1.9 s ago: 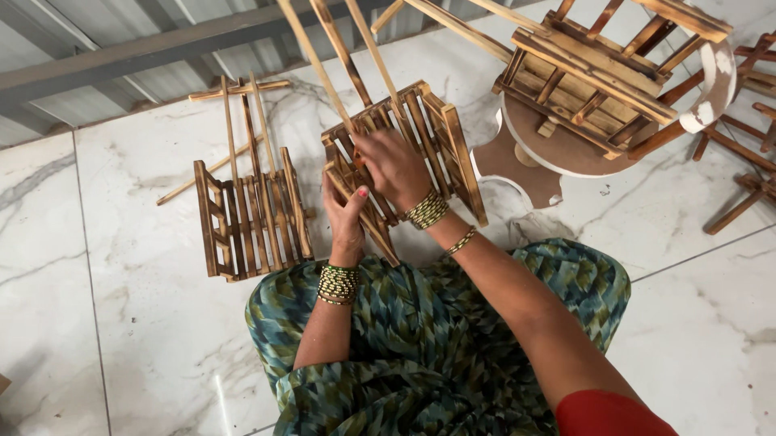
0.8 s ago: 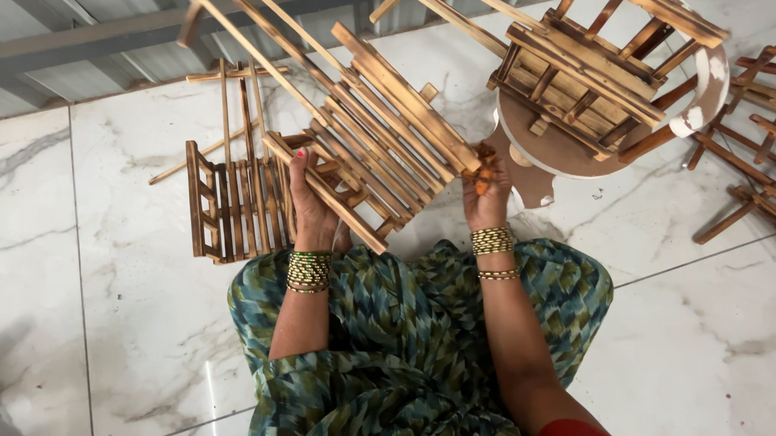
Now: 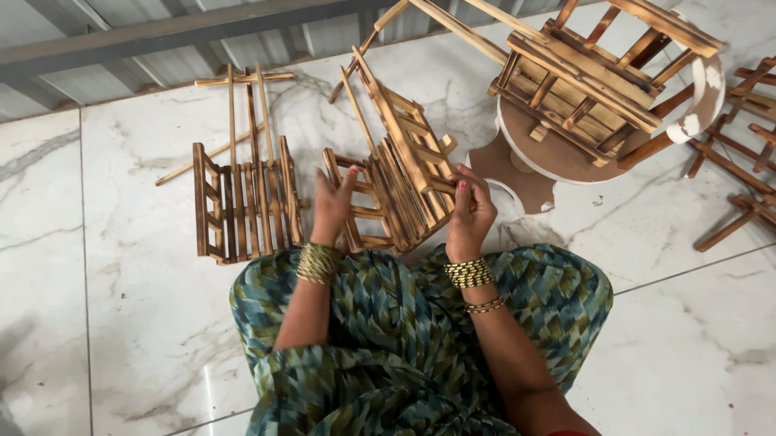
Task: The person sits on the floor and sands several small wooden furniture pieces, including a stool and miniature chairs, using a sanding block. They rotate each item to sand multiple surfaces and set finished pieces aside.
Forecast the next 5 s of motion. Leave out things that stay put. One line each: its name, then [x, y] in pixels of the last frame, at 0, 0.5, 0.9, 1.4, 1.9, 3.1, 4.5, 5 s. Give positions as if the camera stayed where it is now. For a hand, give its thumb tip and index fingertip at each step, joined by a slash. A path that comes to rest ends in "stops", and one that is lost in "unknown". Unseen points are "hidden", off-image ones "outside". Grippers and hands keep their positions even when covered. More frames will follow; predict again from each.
miniature wooden bullock cart: [394, 176] [386, 167] [376, 168] [389, 192] [388, 194] [373, 171] [327, 157] [314, 153]
small orange rag: [460, 188] [457, 193] [359, 183] [372, 155] [382, 132] [417, 160] [363, 166] [357, 187]
left hand: [347, 166]/[330, 161] [378, 198]/[385, 171] [379, 219]/[372, 190] [385, 230]/[382, 186] [390, 235]/[387, 188] [341, 203]/[346, 178] [323, 184]/[333, 169] [296, 188]/[312, 171]
right hand: [463, 181]/[455, 172] [471, 177]/[458, 177] [356, 224]/[340, 200] [373, 118]/[370, 123] [381, 139]/[384, 143] [420, 164]/[416, 152] [369, 162]/[364, 156] [360, 194]/[355, 188]

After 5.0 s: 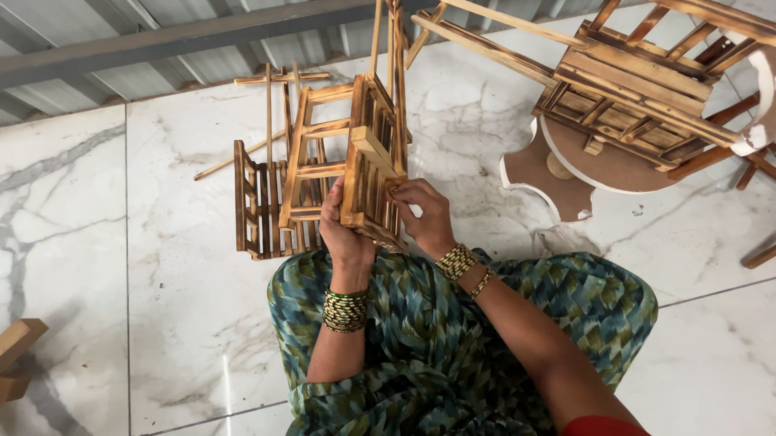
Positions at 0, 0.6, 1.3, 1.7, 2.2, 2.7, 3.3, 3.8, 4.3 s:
miniature wooden bullock cart: [354, 155] [348, 144] [345, 141] [332, 140] [335, 135] [335, 147] [357, 177] [361, 182] [362, 198]
small orange rag: [394, 190] [356, 177] [382, 190] [392, 206] [403, 202] [424, 208] [420, 163] [416, 176] [430, 143]
left hand: [335, 190]/[351, 173] [329, 189]/[347, 168] [313, 189]/[332, 161] [292, 196]/[307, 160] [273, 196]/[288, 175] [267, 208]/[281, 185] [292, 236]/[304, 226] [300, 240]/[312, 224] [301, 257]/[321, 232]
right hand: [396, 197]/[392, 191] [367, 188]/[354, 179] [387, 207]/[380, 202] [395, 221]/[385, 213] [411, 210]/[405, 206] [434, 204]/[428, 199] [426, 157]/[420, 151] [415, 171]/[413, 168] [437, 141]/[434, 128]

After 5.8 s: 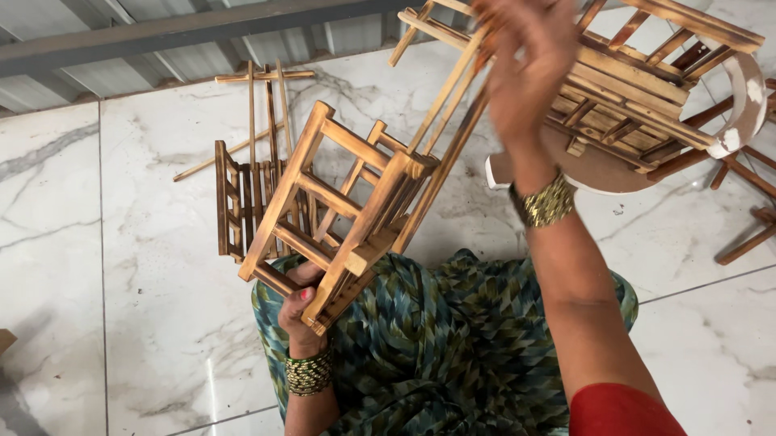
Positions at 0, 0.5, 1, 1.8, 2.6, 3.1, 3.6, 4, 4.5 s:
miniature wooden bullock cart: [352, 218] [351, 218] [354, 209] [360, 214] [348, 195] [350, 174] [352, 169] [345, 171] [358, 150]
small orange rag: [485, 36] [524, 13] [541, 6] [466, 96] [452, 172] [406, 176] [408, 197] [377, 208] [344, 199]
left hand: [304, 291]/[319, 260] [317, 299]/[343, 259] [294, 273]/[312, 247] [264, 253]/[290, 221] [256, 240]/[283, 207] [278, 235]/[301, 206] [284, 235]/[309, 197] [300, 242]/[328, 206] [317, 230]/[341, 193]
right hand: [497, 30]/[483, 24] outside/[520, 3] outside/[551, 5] [473, 98]/[469, 101] [466, 163]/[462, 155] [411, 177]/[407, 169] [410, 199]/[408, 189] [380, 222]/[376, 214] [345, 218]/[339, 200]

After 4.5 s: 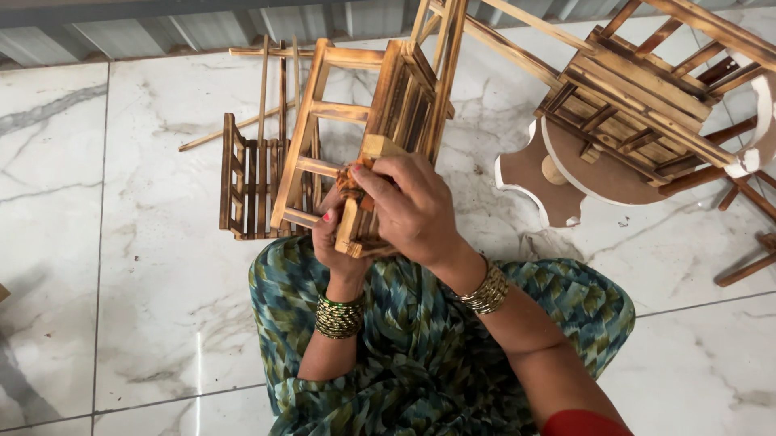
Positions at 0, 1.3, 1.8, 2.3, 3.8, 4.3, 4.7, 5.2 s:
miniature wooden bullock cart: [370, 133] [365, 116] [372, 123] [368, 135] [375, 173] [383, 188] [389, 190] [382, 188]
small orange rag: [353, 180] [411, 197] [333, 202] [411, 212] [404, 155] [452, 25] [431, 62] [410, 99]
left hand: [321, 210]/[348, 175] [284, 166]/[309, 142] [299, 176]/[312, 172] [291, 195]/[313, 171] [306, 206]/[321, 184] [304, 219]/[332, 192] [311, 217]/[340, 194] [320, 213]/[346, 192]
right hand: [352, 199]/[348, 181] [423, 212]/[406, 198] [345, 233]/[342, 223] [409, 195]/[407, 191] [422, 146]/[418, 145] [454, 14]/[448, 18] unknown

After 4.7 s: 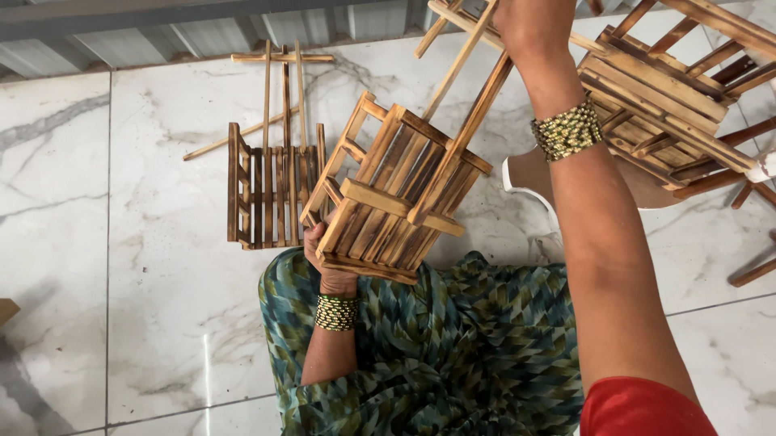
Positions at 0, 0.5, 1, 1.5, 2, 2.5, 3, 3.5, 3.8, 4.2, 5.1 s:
miniature wooden bullock cart: [394, 194] [387, 192] [385, 189] [382, 117] [434, 150] [425, 167] [418, 178] [421, 179] [417, 174] [433, 160] [427, 149]
small orange rag: [437, 66] [416, 104] [378, 160] [479, 37] [414, 112] [450, 47] [441, 118] [454, 83] [442, 62] [478, 105] [466, 35]
left hand: [316, 224]/[345, 199] [325, 219]/[351, 196] [326, 216]/[352, 193] [322, 153]/[337, 143] [420, 15]/outside [441, 58]/[423, 35] [440, 65]/[420, 35] [430, 72]/[417, 50] [429, 56]/[404, 6] [472, 87]/[424, 21] [452, 94]/[414, 30]

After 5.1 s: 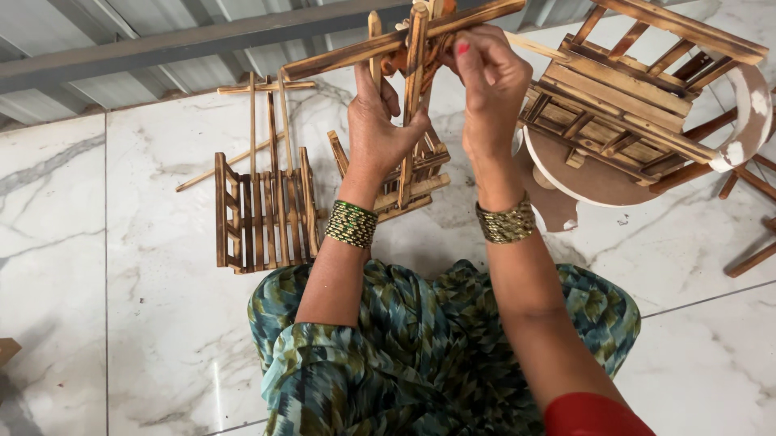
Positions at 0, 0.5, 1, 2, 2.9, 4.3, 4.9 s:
small orange rag: [427, 55] [431, 123] [422, 163] [437, 94] [464, 102] [535, 92] [520, 195]
left hand: [422, 109]/[378, 53] [425, 104]/[384, 64] [418, 109]/[382, 72] [415, 109]/[379, 71] [415, 111]/[379, 84] [390, 207]/[325, 177] [363, 192]/[355, 158]
right hand: [453, 60]/[449, 54] [429, 113]/[431, 105] [439, 147]/[434, 140] [435, 116]/[434, 102] [482, 120]/[469, 97] [500, 106]/[531, 76] [543, 196]/[513, 192]

